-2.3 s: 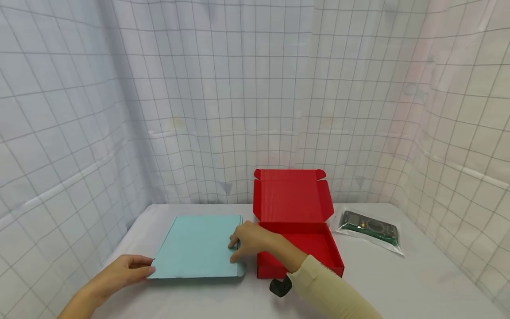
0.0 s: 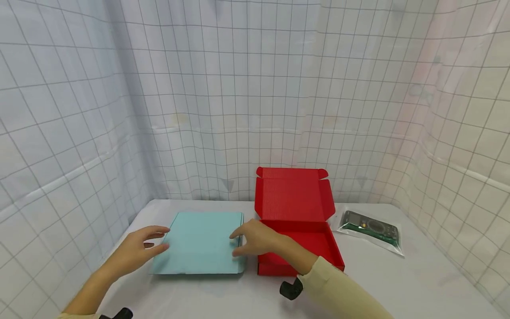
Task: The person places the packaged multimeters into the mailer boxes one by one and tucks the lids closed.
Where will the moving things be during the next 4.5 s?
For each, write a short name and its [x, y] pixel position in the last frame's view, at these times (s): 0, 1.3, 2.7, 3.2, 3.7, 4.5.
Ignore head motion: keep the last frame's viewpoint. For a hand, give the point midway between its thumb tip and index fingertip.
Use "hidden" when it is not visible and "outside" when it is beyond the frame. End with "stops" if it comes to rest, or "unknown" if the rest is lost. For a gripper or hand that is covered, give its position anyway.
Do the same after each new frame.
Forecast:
left hand: [163, 237] [176, 253] [174, 257] stops
right hand: [223, 248] [224, 269] stops

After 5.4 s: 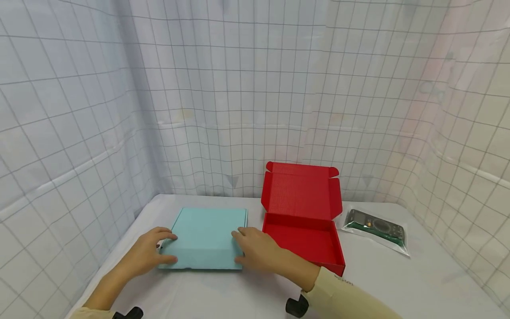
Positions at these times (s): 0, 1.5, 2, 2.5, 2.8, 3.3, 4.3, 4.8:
left hand: [171, 249] [160, 247] [158, 250] [157, 250] [158, 249] [158, 246] [165, 248] [166, 250]

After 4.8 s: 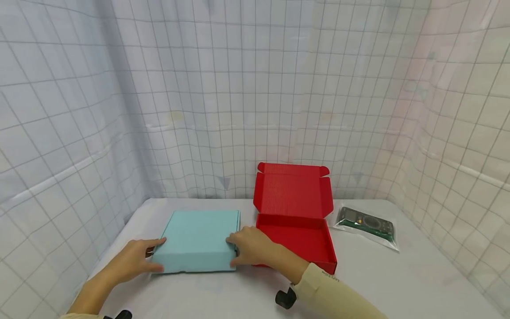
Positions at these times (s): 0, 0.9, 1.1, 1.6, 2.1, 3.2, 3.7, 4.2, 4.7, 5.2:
light blue mailer box: [199, 240] [200, 239] [200, 237] [199, 237] [200, 235] [201, 223] stops
left hand: [158, 255] [159, 254] [159, 253] [159, 253] [159, 247] [161, 235] [161, 233] [171, 222] [188, 216] [206, 216]
right hand: [220, 254] [223, 255] [224, 254] [223, 254] [220, 245] [218, 233] [219, 229] [229, 222] [246, 214] [262, 211]

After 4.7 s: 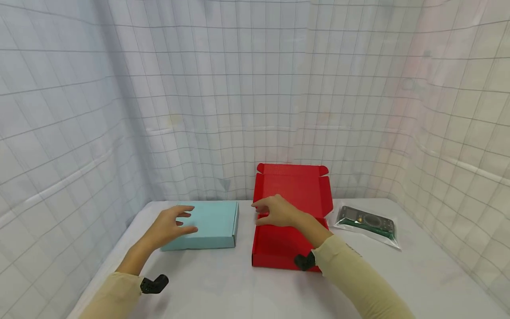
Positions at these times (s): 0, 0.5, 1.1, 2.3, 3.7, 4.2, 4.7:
left hand: [189, 218] [206, 217] [224, 222] [249, 241] [250, 247] stops
right hand: [246, 214] [262, 211] [284, 208] [341, 203] [354, 220] stops

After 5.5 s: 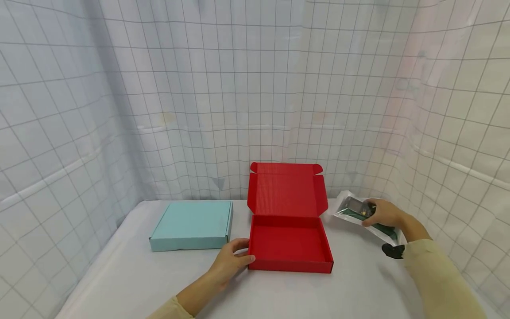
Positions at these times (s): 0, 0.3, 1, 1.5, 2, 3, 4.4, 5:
multimeter in clear plastic bag: [367, 215] [368, 212] [367, 205] [356, 203] [345, 204] [318, 221] [286, 237] [286, 241]
right hand: [354, 213] [354, 210] [352, 203] [340, 203] [330, 204] [303, 222] [270, 238] [268, 240]

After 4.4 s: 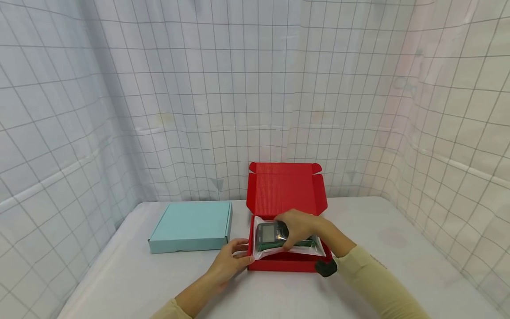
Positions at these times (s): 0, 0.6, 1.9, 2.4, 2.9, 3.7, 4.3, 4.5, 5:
right hand: [270, 238] [268, 241] [275, 239] [279, 235] [284, 222] [305, 195] [315, 185] [314, 189] [306, 194]

